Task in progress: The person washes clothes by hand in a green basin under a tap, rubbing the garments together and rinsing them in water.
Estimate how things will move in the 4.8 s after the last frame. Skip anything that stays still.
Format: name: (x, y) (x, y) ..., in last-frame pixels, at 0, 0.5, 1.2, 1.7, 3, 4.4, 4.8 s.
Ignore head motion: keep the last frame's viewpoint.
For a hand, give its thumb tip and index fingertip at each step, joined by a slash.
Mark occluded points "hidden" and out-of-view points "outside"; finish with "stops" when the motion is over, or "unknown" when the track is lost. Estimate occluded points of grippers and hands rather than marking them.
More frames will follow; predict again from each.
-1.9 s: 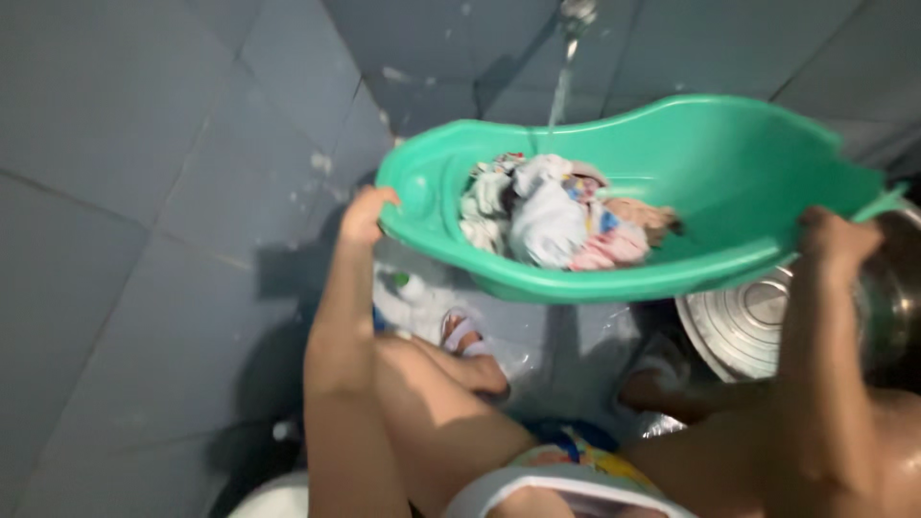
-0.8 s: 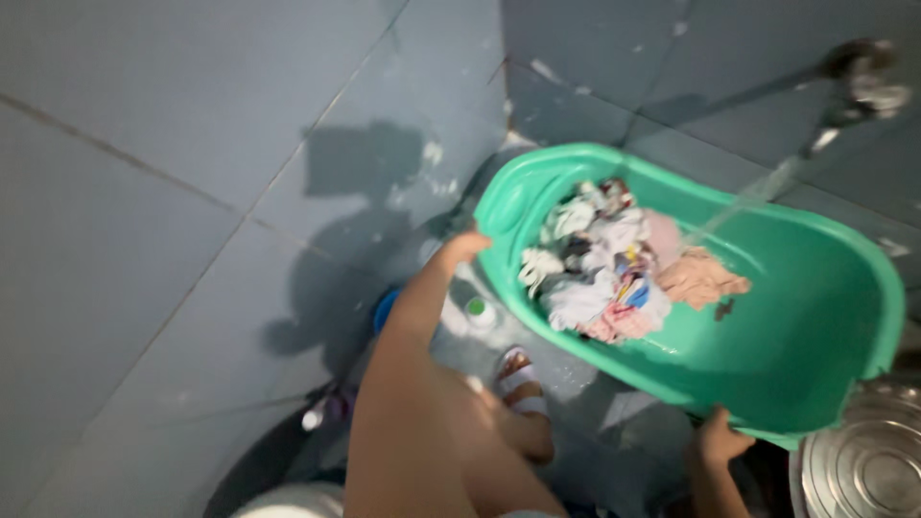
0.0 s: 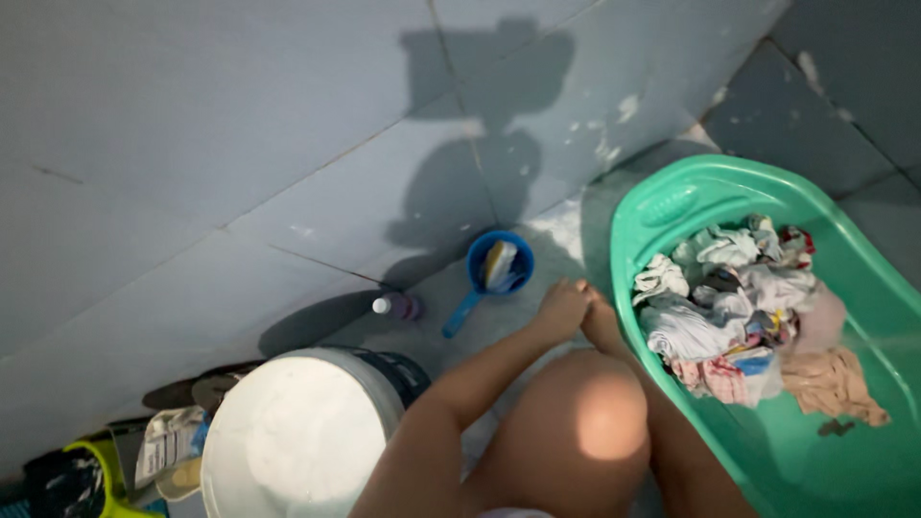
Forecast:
blue plastic dipper with brush: (498, 266) (498, 266) (490, 282) (133, 431) (139, 500) hidden hidden
white bottle with green cap: hidden hidden (472, 397) outside outside hidden hidden
left hand: (579, 303)/(582, 296) (572, 302)/(572, 292) (480, 309)/(483, 315) (193, 499)/(153, 482) (95, 464)/outside outside outside
right hand: (575, 296)/(574, 282) (564, 305)/(567, 289) (595, 260)/(607, 251) (544, 297)/(542, 266) outside/(221, 452) outside outside

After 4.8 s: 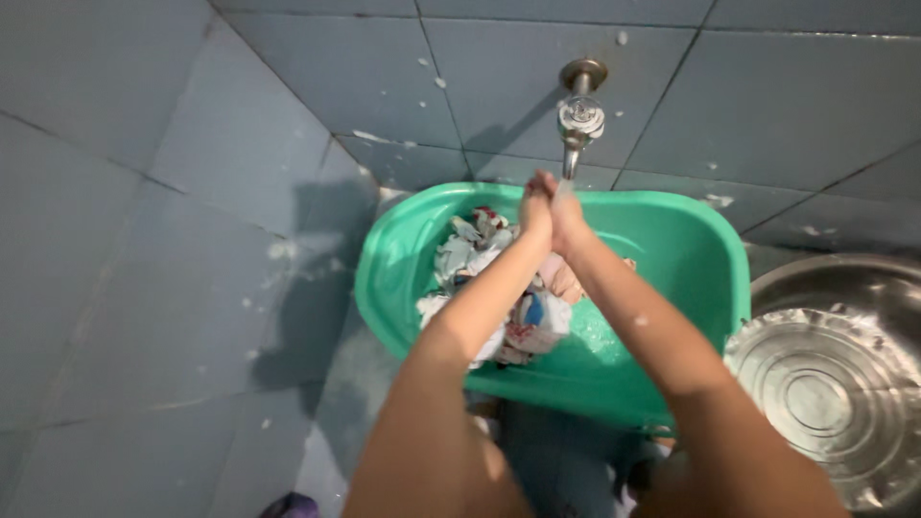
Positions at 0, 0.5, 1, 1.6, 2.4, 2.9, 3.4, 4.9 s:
patterned garment with red trim: (488, 222) (488, 222) (488, 222) (531, 200) (576, 242) (568, 247) (569, 232) (561, 260)
left hand: (561, 202)/(549, 178) (603, 226)/(572, 198) (548, 206)/(537, 201) (531, 193)/(527, 193) (605, 191)/(597, 191) (567, 202)/(548, 203) (609, 209)/(599, 211) (586, 189)/(581, 199)
right hand: (551, 180)/(539, 176) (535, 184)/(525, 185) (553, 206)/(549, 201) (564, 210)/(557, 212) (592, 205)/(575, 211) (583, 208)/(583, 210) (591, 207)/(583, 210) (579, 214)/(566, 214)

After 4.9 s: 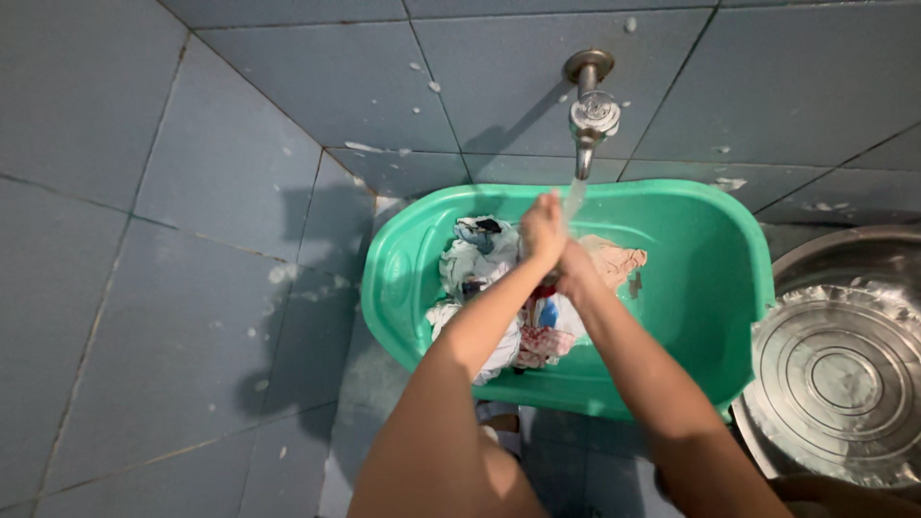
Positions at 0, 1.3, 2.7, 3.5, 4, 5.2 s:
patterned garment with red trim: (547, 276) (533, 235) (550, 229) (553, 255) (548, 273) (566, 243)
left hand: (561, 203)/(558, 212) (492, 209)/(494, 201) (523, 212)/(522, 215) (521, 250)/(520, 242) (582, 216)/(572, 217) (582, 215)/(564, 201)
right hand: (559, 227)/(545, 228) (576, 244)/(557, 225) (579, 213)/(568, 216) (576, 261)/(581, 245) (568, 212)/(549, 225) (560, 253)/(560, 224)

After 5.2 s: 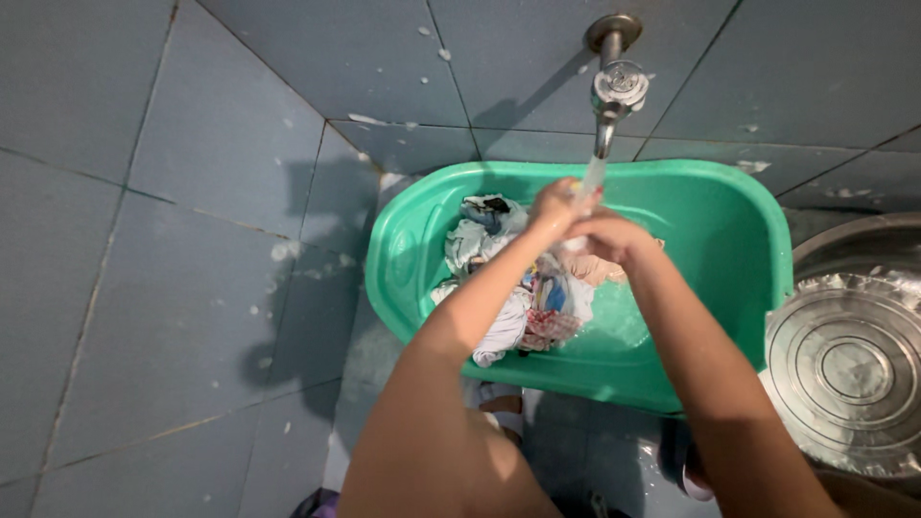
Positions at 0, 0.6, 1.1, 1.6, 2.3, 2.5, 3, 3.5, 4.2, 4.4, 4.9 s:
patterned garment with red trim: (577, 224) (578, 214) (614, 233) (919, 436) stops
small gray sock with dark and orange patches: (488, 210) (488, 210) (488, 210) (478, 196) (575, 221) (577, 229) (575, 220) (579, 242) (569, 251) (575, 230) (594, 216)
left hand: (593, 197)/(574, 182) (591, 199)/(577, 195) (566, 186)/(567, 188) (476, 204)/(475, 188) (562, 219)/(565, 201) (569, 218)/(565, 211) (567, 200)/(562, 192) (570, 213)/(578, 206) (566, 203)/(567, 198) (557, 179)/(564, 180) (603, 188)/(591, 194)
right hand: (569, 235)/(571, 206) (547, 253)/(546, 241) (619, 263)/(634, 251) (708, 264)/(713, 243) (578, 199)/(584, 191) (591, 199)/(589, 201) (582, 200)/(582, 201) (575, 216)/(591, 208) (577, 224)/(579, 220) (587, 204)/(580, 203) (600, 190)/(580, 195)

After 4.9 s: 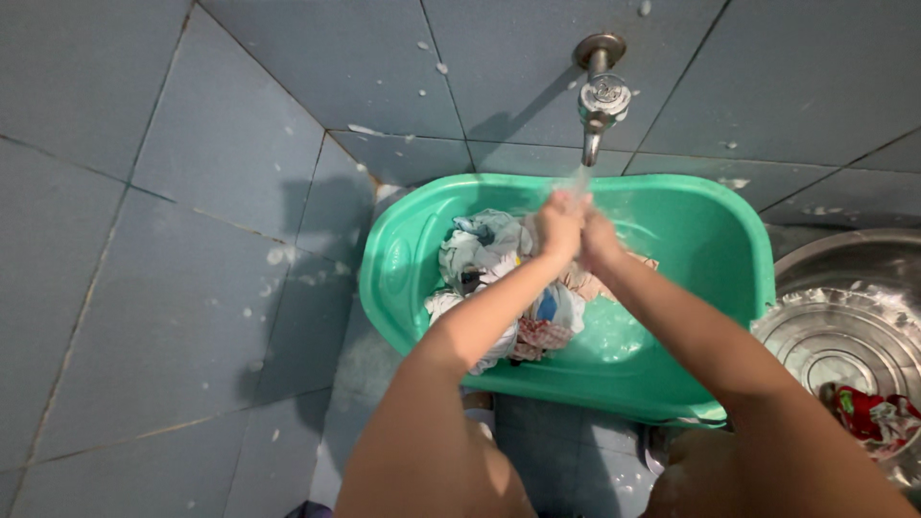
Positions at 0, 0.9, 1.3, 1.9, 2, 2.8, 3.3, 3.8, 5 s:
small gray sock with dark and orange patches: (576, 216) (596, 243) (577, 233) (560, 225) (570, 228) (580, 265) (825, 360) stops
white-gray sock with blue and yellow pattern: hidden hidden hidden hidden hidden (491, 256) (497, 246) (544, 247) (599, 211)
left hand: (587, 199)/(575, 205) (596, 202)/(589, 215) (568, 208)/(562, 203) (574, 200)/(566, 200) (584, 206)/(571, 193) (582, 208)/(591, 241) (499, 261)/(486, 249) (553, 210)/(558, 209) (576, 221)/(573, 217)
right hand: (585, 202)/(566, 207) (576, 212)/(558, 218) (567, 241)/(572, 231) (563, 239)/(561, 224) (564, 243)/(559, 226) (588, 275)/(582, 264) (729, 292)/(737, 285) (558, 216)/(558, 209) (649, 167)/(631, 169)

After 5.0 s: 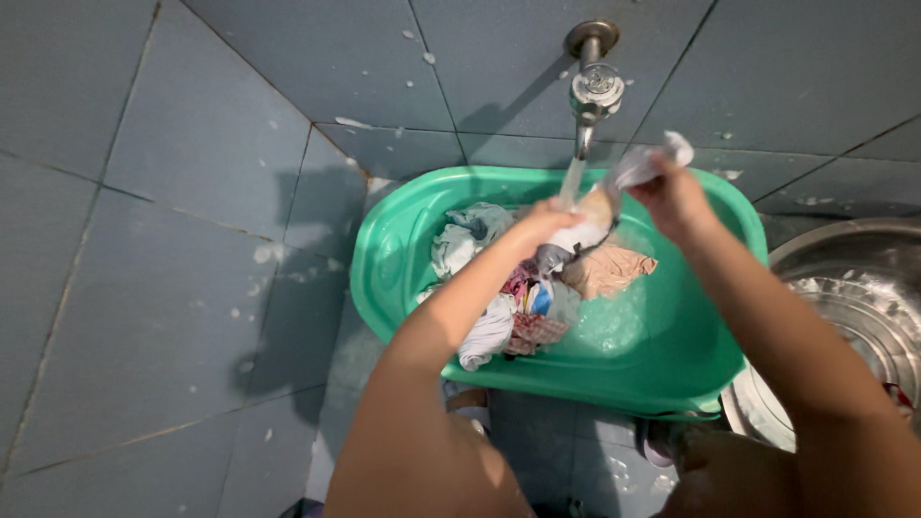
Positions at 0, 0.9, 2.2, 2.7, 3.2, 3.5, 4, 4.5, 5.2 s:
white-gray sock with blue and yellow pattern: (604, 204) (575, 228) (572, 223) (542, 223) (567, 216) (554, 235) (568, 208) (561, 231) (588, 225)
left hand: (580, 213)/(577, 209) (596, 179)/(585, 186) (569, 197)/(563, 205) (522, 204)/(527, 201) (568, 201)/(561, 202) (556, 149)/(542, 148) (527, 208)/(543, 209) (547, 203)/(555, 217) (586, 202)/(593, 207)
right hand: (656, 160)/(637, 161) (586, 202)/(564, 207) (551, 205)/(539, 205) (567, 225)/(563, 231) (560, 200)/(538, 205) (549, 259)/(540, 266) (580, 195)/(562, 202) (563, 210)/(556, 216) (598, 194)/(578, 202)

